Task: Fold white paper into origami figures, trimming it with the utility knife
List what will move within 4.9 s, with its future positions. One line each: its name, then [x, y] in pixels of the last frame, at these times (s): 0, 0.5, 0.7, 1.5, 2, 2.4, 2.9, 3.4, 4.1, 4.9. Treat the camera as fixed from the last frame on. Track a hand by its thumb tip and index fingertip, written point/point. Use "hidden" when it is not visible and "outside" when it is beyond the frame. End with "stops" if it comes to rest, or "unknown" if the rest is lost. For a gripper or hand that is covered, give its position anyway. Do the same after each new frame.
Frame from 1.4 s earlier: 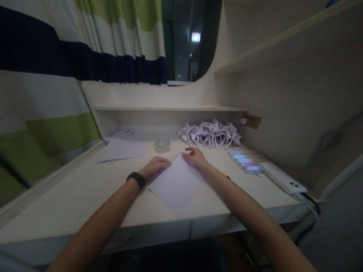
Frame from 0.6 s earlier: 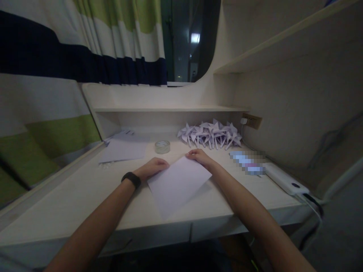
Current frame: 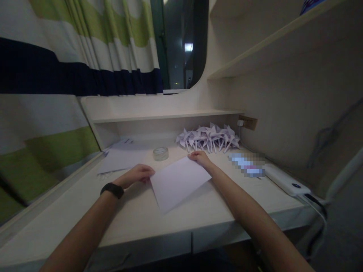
white paper sheet: [179, 182] [173, 178] [169, 189] [169, 193] [168, 180] [182, 177] [176, 178] [169, 174] [172, 190] [179, 189]
yellow and black utility knife: [218, 181] [218, 181] [218, 181] [218, 181] [218, 181] [218, 181] [218, 181] [218, 181] [197, 172] [196, 158]
left hand: [155, 174]/[152, 180] [165, 161]/[161, 167] [165, 168]/[161, 174] [166, 171]/[165, 176] [160, 165]/[159, 169] [159, 170]/[157, 175] [160, 162]/[161, 162] [161, 163]/[161, 166] [159, 191]/[154, 192] [181, 175]/[184, 171]
right hand: [187, 156]/[191, 159] [184, 158]/[185, 159] [184, 165]/[185, 165] [185, 176]/[184, 178] [182, 161]/[182, 159] [190, 154]/[193, 158] [186, 156]/[188, 159] [194, 154]/[194, 156] [208, 174]/[207, 174] [199, 160]/[201, 157]

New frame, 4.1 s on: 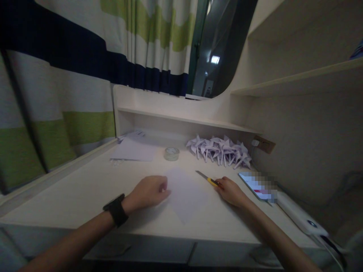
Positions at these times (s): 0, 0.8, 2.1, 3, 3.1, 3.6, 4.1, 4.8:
white paper sheet: [183, 193] [187, 194] [178, 192] [178, 192] [179, 192] [178, 183] [177, 183] [174, 185]
yellow and black utility knife: [213, 182] [211, 168] [205, 171] [205, 172] [205, 172] [202, 176] [201, 181] [202, 174]
left hand: [169, 191]/[164, 191] [192, 181]/[194, 178] [172, 176]/[175, 174] [174, 177]/[175, 176] [174, 176]/[175, 174] [169, 169]/[171, 168] [170, 170]/[169, 167] [170, 168]/[173, 169]
right hand: [217, 187]/[215, 186] [210, 170]/[211, 167] [205, 174]/[205, 171] [205, 175]/[205, 172] [205, 175]/[205, 172] [203, 179]/[200, 174] [202, 185]/[198, 178] [202, 179]/[199, 172]

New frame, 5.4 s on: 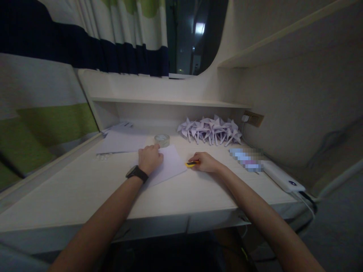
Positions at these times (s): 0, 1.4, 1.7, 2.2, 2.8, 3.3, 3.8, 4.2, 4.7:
yellow and black utility knife: [193, 164] [192, 170] [192, 171] [193, 172] [192, 172] [192, 173] stops
right hand: [194, 168]/[188, 163] [190, 173]/[186, 171] [191, 174]/[186, 172] [189, 175]/[187, 172] [188, 175]/[186, 172] [188, 176]/[186, 173] [188, 176]/[186, 174] [188, 176]/[186, 175] [189, 179]/[186, 177]

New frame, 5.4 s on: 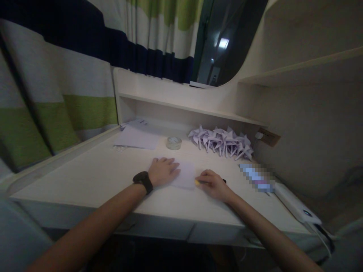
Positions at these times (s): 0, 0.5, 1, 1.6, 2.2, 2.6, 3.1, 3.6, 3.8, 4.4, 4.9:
white paper sheet: [176, 173] [178, 172] [181, 171] [178, 173] [172, 184] [172, 178] stops
yellow and black utility knife: [202, 182] [206, 175] [209, 175] [206, 180] [204, 182] [201, 182] [196, 183] [197, 185] stops
right hand: [199, 185]/[195, 181] [204, 178]/[198, 173] [204, 178]/[198, 172] [204, 184]/[197, 182] [200, 185]/[194, 184] [196, 185]/[192, 182] [191, 188]/[190, 182] [201, 189]/[198, 174] [206, 190]/[202, 173] [201, 189]/[197, 171] [203, 190]/[196, 175]

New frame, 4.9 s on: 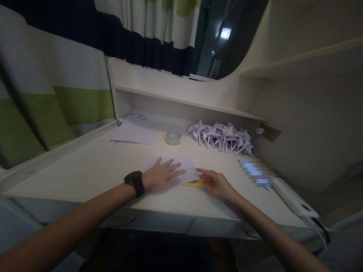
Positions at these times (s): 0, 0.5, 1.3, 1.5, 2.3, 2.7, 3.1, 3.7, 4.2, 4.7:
yellow and black utility knife: [197, 182] [196, 181] [194, 183] [194, 183] [194, 185] [194, 186] [194, 186] [194, 187] [193, 186] [190, 187]
right hand: [202, 186]/[196, 170] [197, 185]/[194, 170] [197, 186]/[192, 172] [196, 185]/[189, 173] [197, 187]/[190, 176] [198, 188]/[190, 179] [198, 188]/[190, 180] [198, 188]/[190, 179] [196, 189]/[188, 179] [193, 189]/[186, 181]

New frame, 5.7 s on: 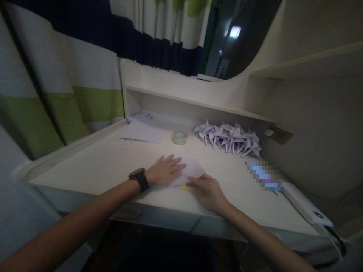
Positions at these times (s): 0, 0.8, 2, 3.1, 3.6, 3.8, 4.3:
white paper sheet: [177, 172] [176, 173] [174, 172] [171, 163] [151, 139] [150, 134] [197, 148]
yellow and black utility knife: [191, 187] [189, 188] [181, 194] [209, 182] [235, 172] [235, 174] [258, 186]
left hand: [181, 172]/[186, 165] [168, 178]/[176, 169] [167, 171]/[173, 164] [163, 171]/[169, 167] [138, 149]/[146, 142] [142, 136]/[147, 134] [189, 144]/[193, 142]
right hand: [194, 188]/[187, 179] [193, 189]/[184, 180] [187, 194]/[179, 187] [212, 186]/[205, 174] [235, 176]/[232, 168] [235, 177]/[232, 171] [213, 146]/[205, 149]

